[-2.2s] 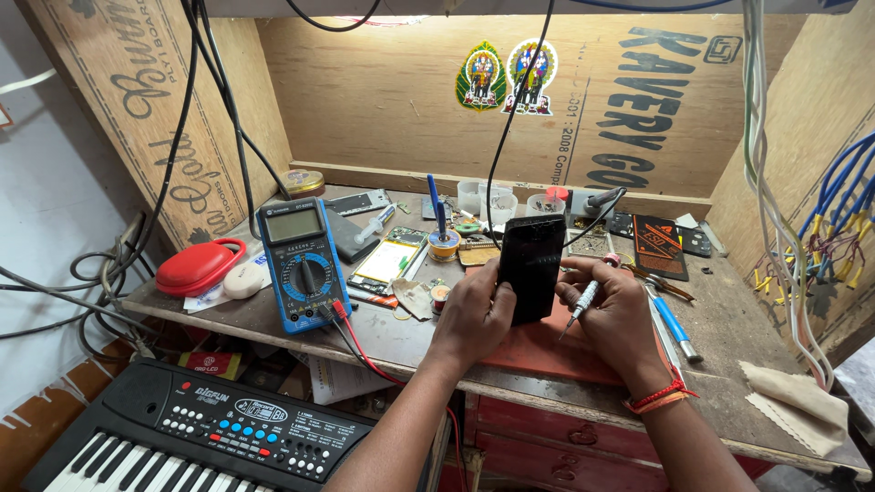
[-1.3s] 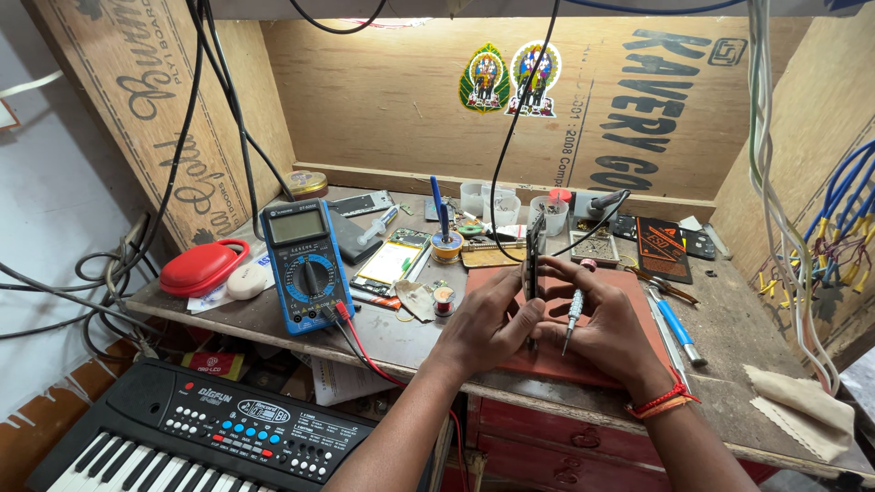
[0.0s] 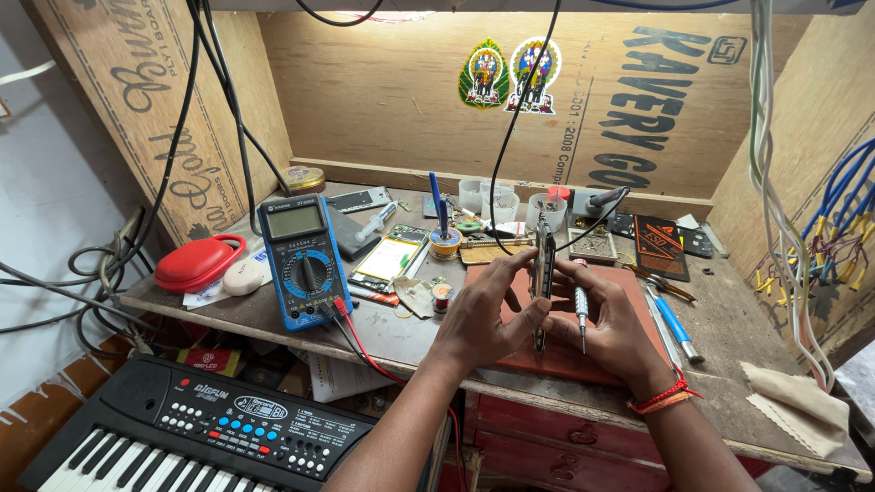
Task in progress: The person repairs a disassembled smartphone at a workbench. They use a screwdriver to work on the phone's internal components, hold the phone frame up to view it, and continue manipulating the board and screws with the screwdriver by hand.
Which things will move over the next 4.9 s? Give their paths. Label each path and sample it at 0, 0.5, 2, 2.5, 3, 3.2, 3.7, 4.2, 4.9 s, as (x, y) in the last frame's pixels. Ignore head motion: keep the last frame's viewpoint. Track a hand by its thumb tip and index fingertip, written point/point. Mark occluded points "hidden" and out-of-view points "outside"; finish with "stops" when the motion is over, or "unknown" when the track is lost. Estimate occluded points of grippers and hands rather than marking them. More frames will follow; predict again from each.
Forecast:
silver precision screwdriver with pink cap: (581, 305) (584, 305) (591, 305) (592, 304) (593, 306) (594, 305) (601, 302) (608, 303) (621, 305)
left hand: (547, 304)/(533, 246) (546, 311)/(535, 248) (539, 323)/(537, 253) (539, 325)/(538, 250) (541, 328)/(538, 254) (543, 333)/(541, 254) (544, 333)/(543, 253) (559, 323)/(534, 253) (520, 289)/(527, 252)
right hand: (542, 321)/(545, 260) (543, 323)/(548, 258) (551, 318)/(551, 258) (548, 322)/(552, 256) (549, 323)/(552, 255) (549, 322)/(554, 253) (562, 316)/(559, 256) (569, 296)/(559, 264) (577, 282)/(564, 275)

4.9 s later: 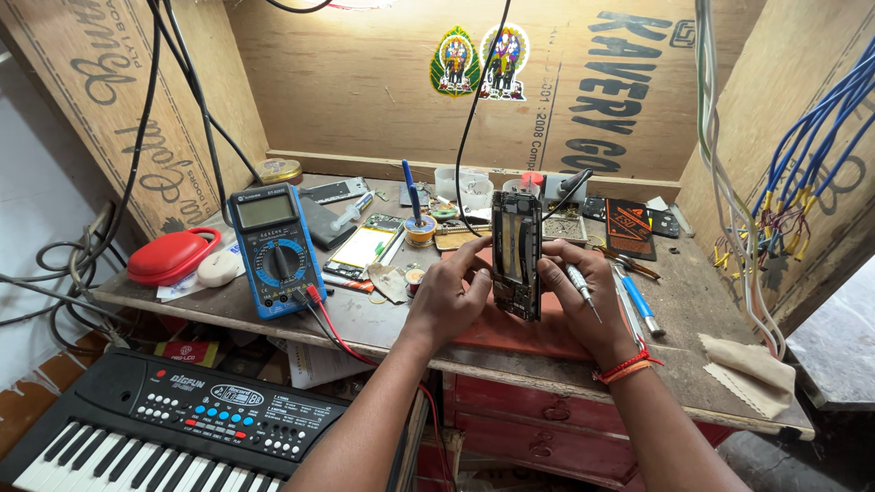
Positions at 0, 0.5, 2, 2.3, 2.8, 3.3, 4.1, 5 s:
black disassembled smartphone: (517, 256) (517, 254) (508, 255) (506, 259) (503, 260) (506, 261) (498, 262) (496, 264)
silver precision screwdriver with pink cap: (578, 283) (578, 281) (570, 285) (566, 288) (564, 288) (567, 291) (591, 292) (606, 299)
left hand: (484, 271)/(490, 235) (504, 292)/(492, 237) (496, 284)/(484, 242) (495, 286)/(481, 244) (494, 288)/(476, 245) (501, 300)/(481, 244) (513, 314)/(484, 241) (503, 313)/(490, 246)
right hand: (537, 262)/(525, 256) (538, 263)/(526, 259) (529, 266)/(519, 267) (524, 270)/(516, 270) (523, 271)/(514, 271) (524, 274)/(517, 271) (547, 253)/(530, 253) (593, 297)/(679, 254)

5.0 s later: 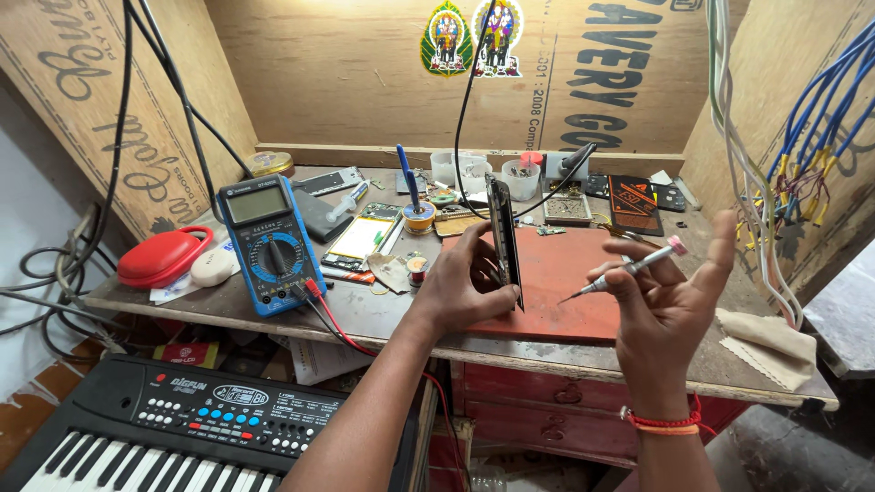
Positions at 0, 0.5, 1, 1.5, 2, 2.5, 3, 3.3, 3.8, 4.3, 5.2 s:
silver precision screwdriver with pink cap: (626, 271) (594, 324) (578, 356) (568, 356) (564, 357) stops
right hand: (611, 270)/(704, 217) (564, 334)/(593, 322) (550, 346)/(598, 356) (543, 346)/(588, 356) (537, 352)/(582, 357) (535, 355)/(579, 361) stops

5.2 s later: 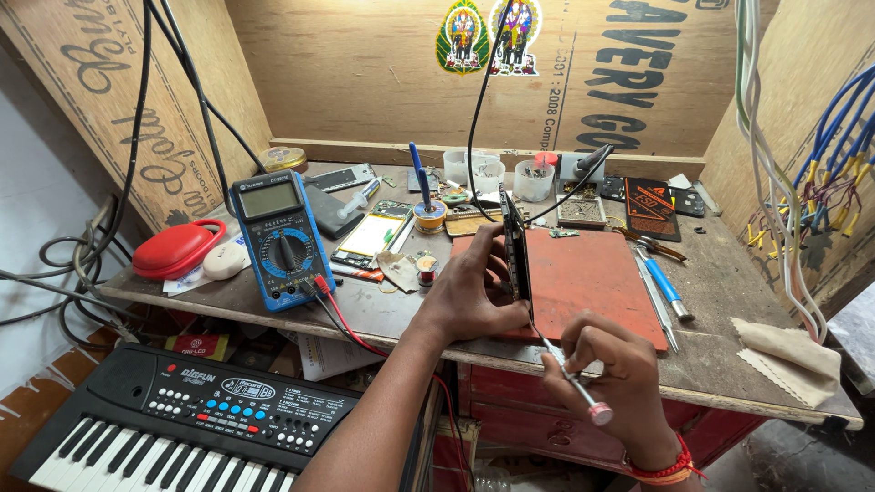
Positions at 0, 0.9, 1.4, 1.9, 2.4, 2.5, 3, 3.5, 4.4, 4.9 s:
black disassembled smartphone: (517, 253) (524, 254) (531, 249) (534, 249) (529, 249) (528, 249) (542, 254) stops
silver precision screwdriver with pink cap: (566, 369) (598, 350) (583, 352) (583, 352) (604, 339) (615, 334) (595, 323) (587, 327) (576, 328) (578, 328)
left hand: (526, 309)/(517, 226) (532, 312)/(518, 229) (539, 306)/(521, 231) (541, 307)/(523, 234) (535, 307)/(522, 239) (535, 308)/(524, 239) (533, 309)/(537, 231) stops
right hand: (543, 364)/(581, 370) (572, 330)/(600, 346) (560, 337)/(591, 350) (558, 337)/(590, 350) (589, 312)/(607, 318) (600, 305)/(609, 299) (553, 311)/(557, 277) (545, 318)/(548, 282) (547, 324)/(541, 285) (555, 324)/(550, 286)

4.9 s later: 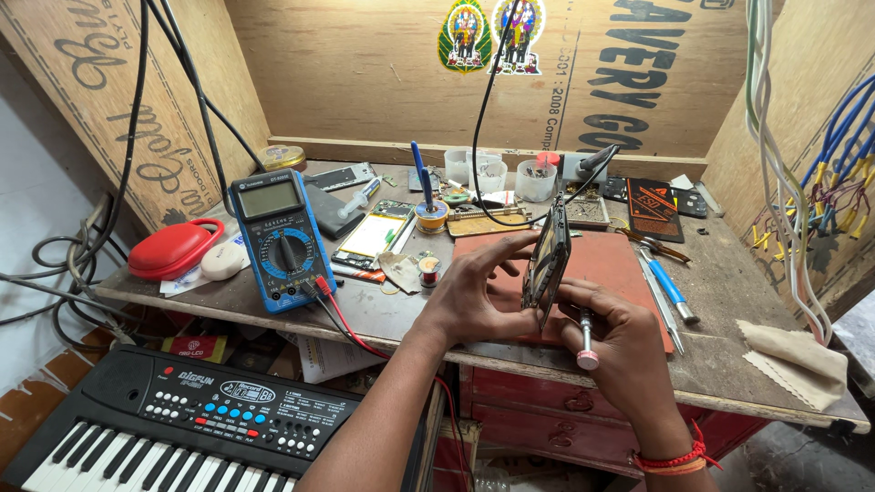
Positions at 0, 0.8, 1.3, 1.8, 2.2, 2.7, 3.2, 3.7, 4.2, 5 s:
black disassembled smartphone: (548, 260) (550, 264) (547, 261) (547, 261) (546, 260) (551, 252) (544, 253) (567, 267) (559, 277) (565, 275)
silver precision screwdriver with pink cap: (587, 329) (586, 329) (587, 330) (587, 330) (585, 331) (583, 331) (593, 331) (668, 328) (685, 306) (745, 301)
right hand: (563, 325)/(558, 286) (566, 326)/(558, 289) (563, 325)/(556, 289) (564, 328)/(555, 290) (555, 325)/(553, 302) (556, 322)/(552, 300) (562, 320)/(548, 291) (644, 275)/(626, 260) (667, 288)/(682, 259) (814, 291)/(714, 294)

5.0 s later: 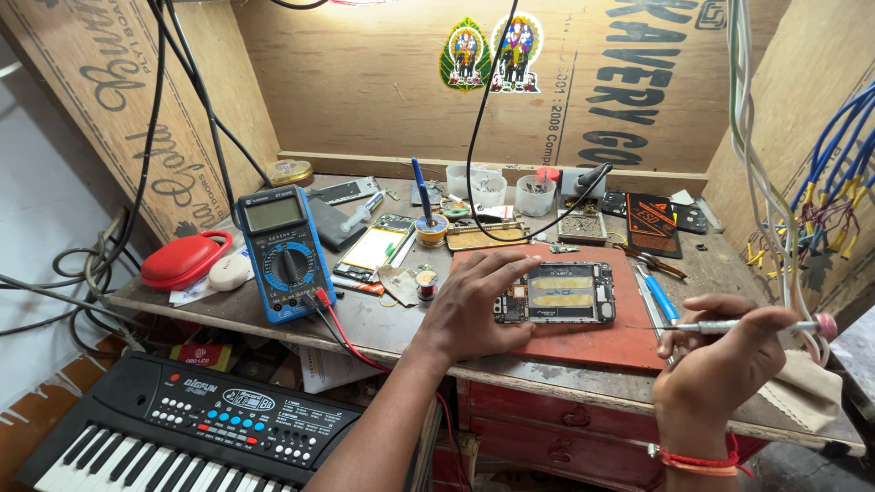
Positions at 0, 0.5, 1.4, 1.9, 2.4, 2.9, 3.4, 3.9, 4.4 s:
silver precision screwdriver with pink cap: (731, 325) (736, 306) (753, 311) (763, 304) (751, 307) (735, 305) (724, 301) (849, 339) (869, 328)
left hand: (529, 327)/(537, 258) (532, 333)/(529, 281) (538, 334)/(528, 286) (537, 336)/(526, 294) (538, 338)/(527, 291) (537, 336)/(528, 298) (527, 331)/(527, 320) stops
right hand: (798, 318)/(702, 317) (708, 283)/(712, 282) (740, 289)/(731, 272) (775, 294)/(723, 304) (733, 285)/(709, 285) (725, 283)/(700, 271) (713, 285)/(693, 278) (825, 334)/(804, 332) (854, 325)/(808, 318)

